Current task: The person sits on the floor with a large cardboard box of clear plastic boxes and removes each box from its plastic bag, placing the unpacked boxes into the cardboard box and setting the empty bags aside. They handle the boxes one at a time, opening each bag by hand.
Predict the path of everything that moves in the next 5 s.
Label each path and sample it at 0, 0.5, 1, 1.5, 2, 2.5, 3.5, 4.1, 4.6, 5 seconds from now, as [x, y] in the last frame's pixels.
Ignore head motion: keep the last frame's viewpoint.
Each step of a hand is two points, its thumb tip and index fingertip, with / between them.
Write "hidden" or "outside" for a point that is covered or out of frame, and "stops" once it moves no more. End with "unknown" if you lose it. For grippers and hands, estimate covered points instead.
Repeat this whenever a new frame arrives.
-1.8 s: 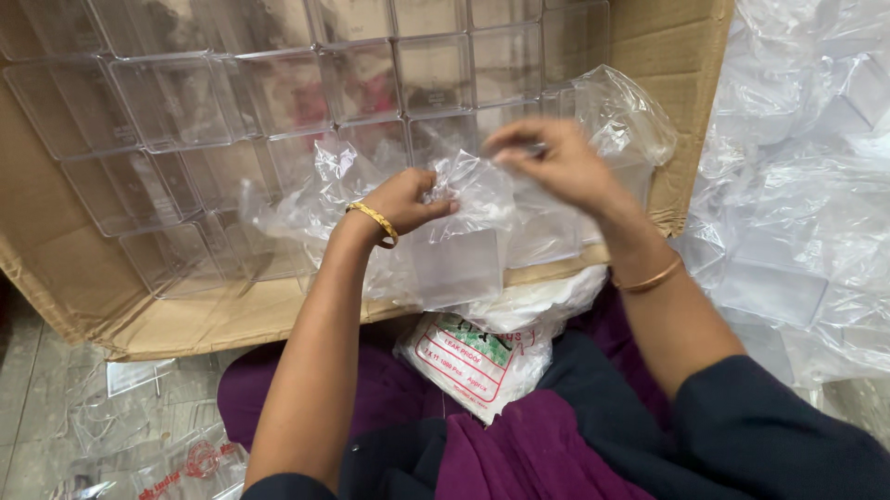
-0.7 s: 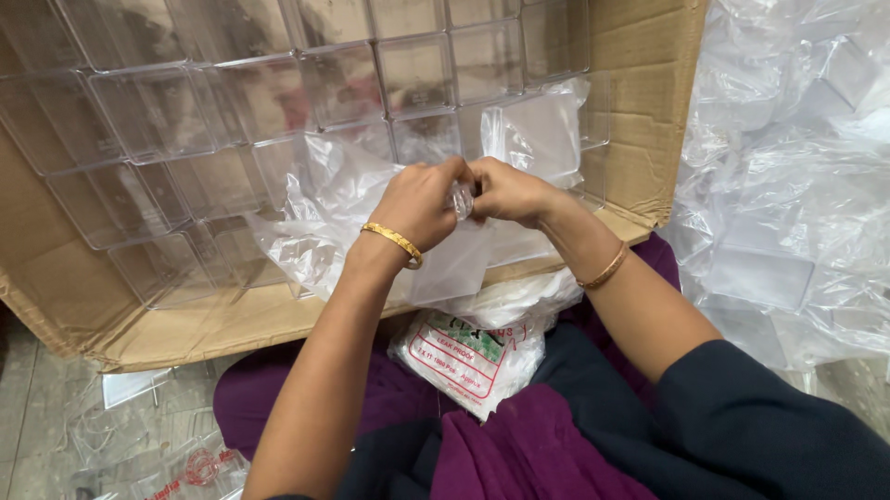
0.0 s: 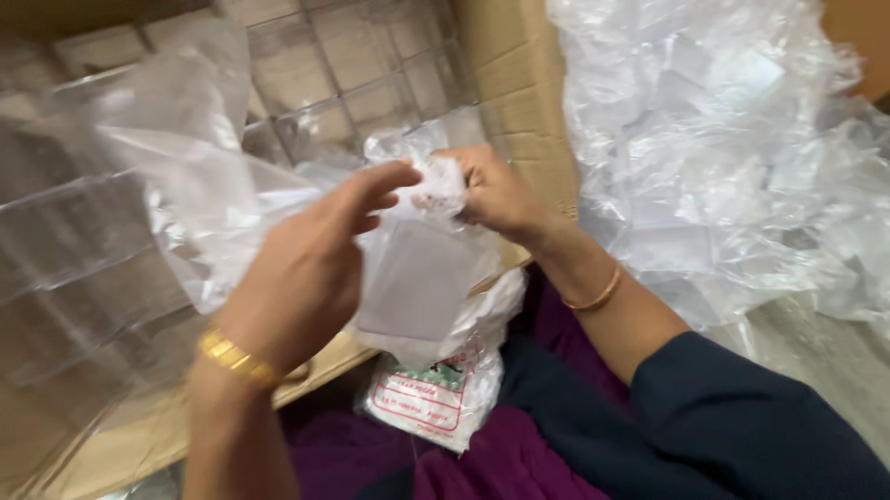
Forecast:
bunch of bagged clear boxes: [417, 264] [630, 142] [650, 58] [587, 106] hidden hidden hidden hidden hidden hidden
clear plastic bag: [202, 174] [334, 191] [399, 228] [403, 230] [404, 227] [394, 237] [508, 264] [515, 259] [502, 253] [457, 240]
pile of bagged clear boxes: [709, 153] [709, 153] [709, 153] [709, 153] [716, 164] [722, 185] [702, 153] [695, 113] [703, 108] [674, 125]
left hand: [345, 243]/[400, 177] [397, 223]/[422, 187] [457, 272]/[460, 260] [456, 273]/[464, 262] [461, 273]/[467, 261] [460, 270]/[468, 255] [600, 225]/[618, 175] [597, 193]/[607, 148] [600, 214]/[611, 159] [438, 266]/[463, 228]
right hand: [428, 199]/[422, 197] [691, 38]/[723, 31] [730, 14]/[735, 13] [631, 76]/[650, 51] [575, 208]/[595, 169] [584, 216]/[587, 168] [629, 267]/[715, 248] [633, 203]/[719, 181] [630, 214]/[707, 193] [589, 204]/[642, 176]

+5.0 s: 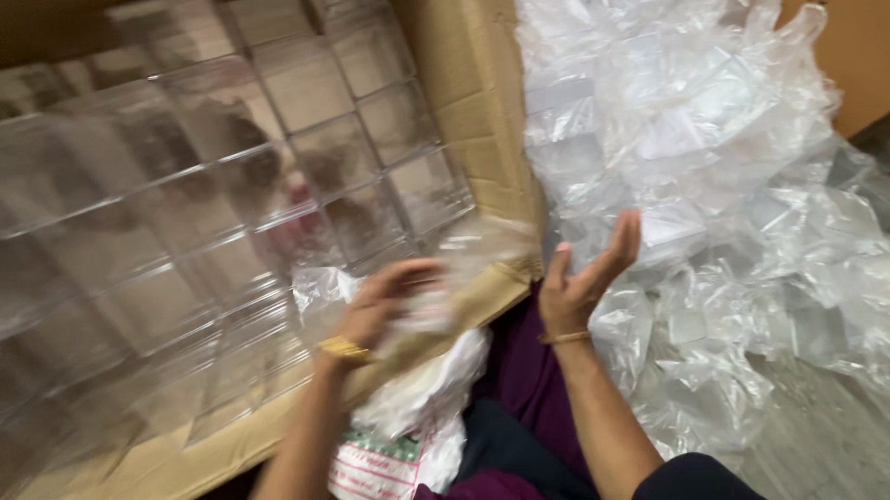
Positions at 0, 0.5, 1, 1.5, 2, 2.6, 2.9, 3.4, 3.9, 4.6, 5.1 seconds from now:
clear plastic bag: [417, 285] outside [87, 424] [300, 392] [355, 384] [364, 378] [362, 366] [367, 363] [381, 349] [400, 394] [417, 349]
left hand: [396, 314]/[424, 272] [75, 415]/[99, 358] [193, 391]/[202, 338] [243, 312]/[247, 262] [306, 286]/[327, 268] [348, 296]/[350, 282] [365, 292]/[362, 283] [376, 284]/[373, 276] [379, 282]/[378, 294] [339, 326]/[334, 334] [352, 303]/[355, 277]
right hand: [563, 247]/[620, 220] [395, 316]/[389, 296] [390, 316]/[386, 300] [355, 341]/[337, 367] [348, 338]/[346, 319] [386, 295]/[379, 279] [383, 292]/[380, 269] [396, 291]/[393, 273] [395, 270]/[391, 264] [459, 290]/[445, 292] [438, 275]/[414, 246]

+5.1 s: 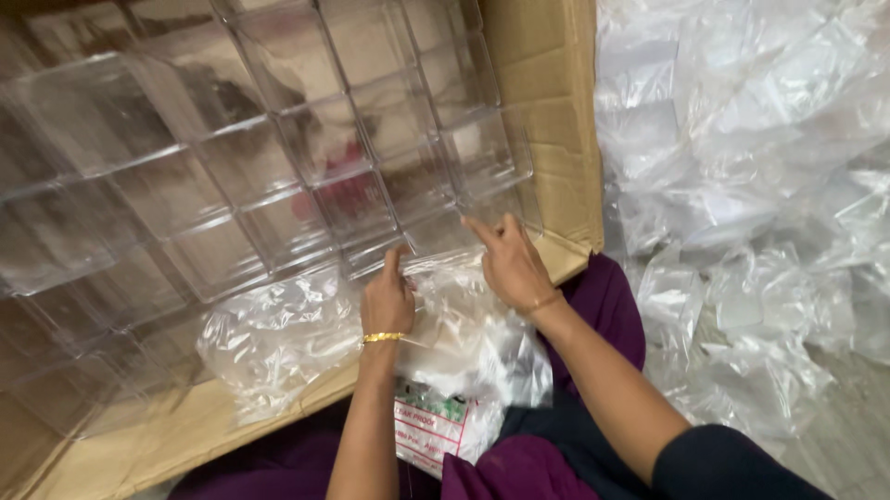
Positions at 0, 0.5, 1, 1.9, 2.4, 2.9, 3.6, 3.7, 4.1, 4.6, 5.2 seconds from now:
clear plastic bag: [470, 326] [509, 348] [521, 344] [704, 264] [675, 278] stops
clear plastic bag: [275, 337] [275, 337] [275, 337] [378, 266] [372, 279] [346, 262] [386, 369] [395, 398] [388, 349] [419, 331] [406, 306]
clear plastic box: [435, 243] [487, 307] [500, 338] [681, 283] [672, 273] stops
left hand: [401, 276]/[405, 250] [437, 296]/[443, 268] [445, 306]/[449, 308] [411, 275]/[415, 250] [393, 276]/[409, 254] [345, 315]/[363, 281] [372, 409]/[366, 387] [372, 451]/[379, 425] [344, 278]/[365, 263] [347, 289]/[367, 288] [354, 284]/[352, 266]
right hand: [491, 253]/[469, 223] [537, 262]/[531, 252] [529, 295]/[526, 291] [733, 237]/[721, 242] [493, 301]/[483, 245] [390, 353]/[387, 324] [436, 303]/[427, 295] [432, 301]/[421, 295] [391, 275]/[389, 270] [427, 259]/[425, 275] [430, 256]/[403, 239]

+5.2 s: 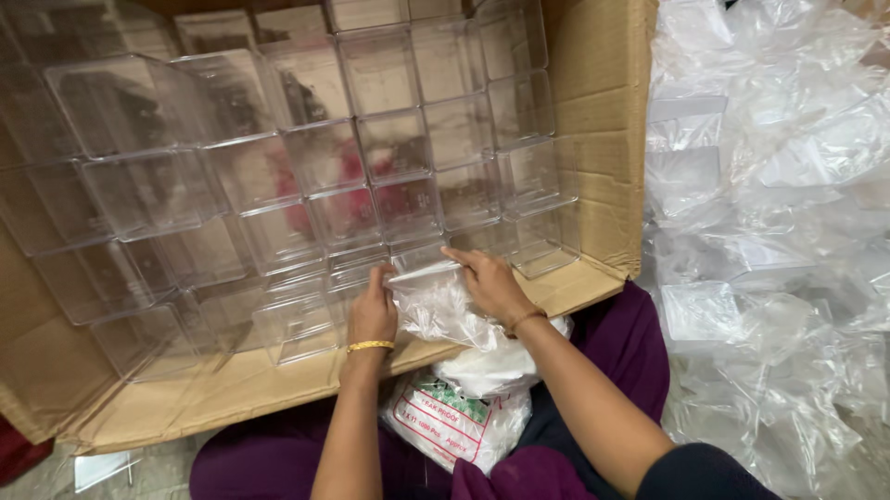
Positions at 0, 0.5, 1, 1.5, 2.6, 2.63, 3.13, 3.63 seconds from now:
clear plastic bag: [442, 306] [388, 295] [391, 325] [452, 379] [721, 265] [722, 264] hidden hidden
clear plastic box: [421, 271] [375, 282] [388, 314] [486, 374] [715, 257] [717, 257] hidden hidden
left hand: [390, 283]/[391, 266] [325, 272]/[343, 273] [351, 264]/[356, 285] [452, 273]/[453, 274] [425, 285]/[431, 286] [425, 285]/[431, 286] [426, 279]/[434, 279] [422, 278]/[430, 277]
right hand: [466, 266]/[443, 247] [405, 237]/[403, 239] [428, 252]/[403, 260] [488, 293]/[472, 295] [681, 262]/[717, 311] [681, 259]/[718, 308] [612, 251]/[676, 231] [477, 291]/[479, 280]

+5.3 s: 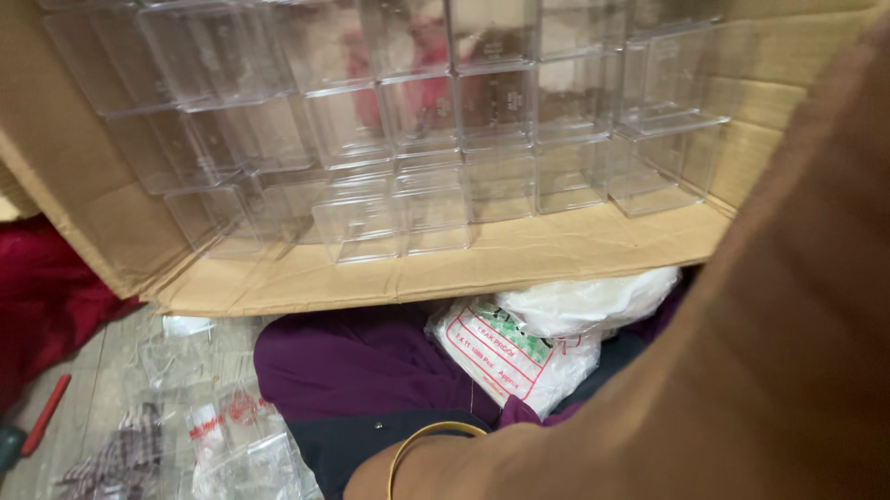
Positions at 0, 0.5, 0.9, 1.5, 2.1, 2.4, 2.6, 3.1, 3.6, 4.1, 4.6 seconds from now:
left hand: [851, 331]/outside outside [574, 258]/[518, 172] [367, 206]/[335, 178] [365, 213]/[317, 178] [368, 215]/[326, 175] [368, 216]/[329, 177] [371, 216]/[335, 176] [371, 215]/[332, 174] [427, 189]/[389, 129] [597, 309]/[604, 297]

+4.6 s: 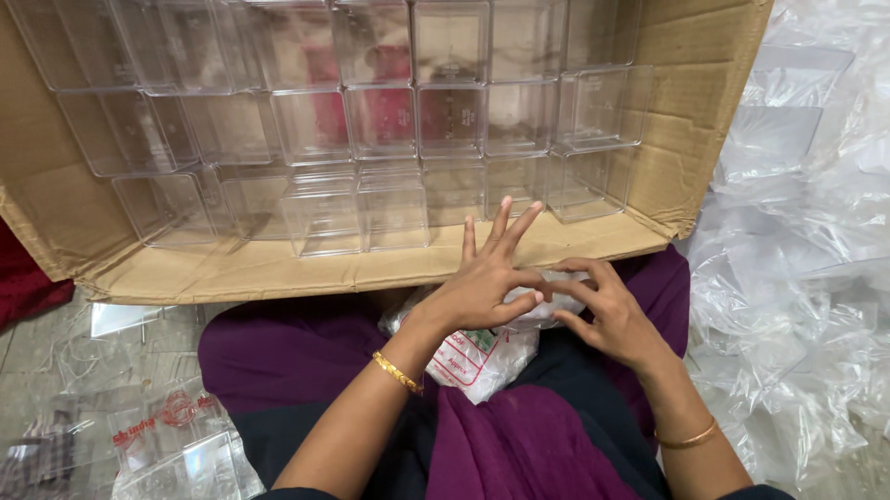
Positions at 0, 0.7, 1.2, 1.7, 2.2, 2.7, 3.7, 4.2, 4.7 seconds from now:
clear plastic bag: hidden hidden hidden [546, 276] [530, 270] [534, 284] [560, 2] [403, 319] [405, 318]
printed packet of plastic bags: [476, 344] [476, 344] [476, 344] [482, 337] [477, 333] [476, 336] [464, 331] stops
left hand: [537, 302]/[543, 293] [532, 322]/[531, 302] [528, 311]/[525, 298] [518, 269]/[511, 266] [514, 256]/[508, 252] [515, 283]/[538, 280] [366, 193]/[409, 206] [329, 181]/[408, 198] [334, 181]/[400, 182]
right hand: [556, 314]/[553, 291] [549, 323]/[548, 304] [550, 318]/[556, 304] [574, 286]/[578, 275] [540, 284]/[545, 267] [553, 298]/[557, 289] outside [400, 324]/[387, 303] [418, 228]/[419, 216]

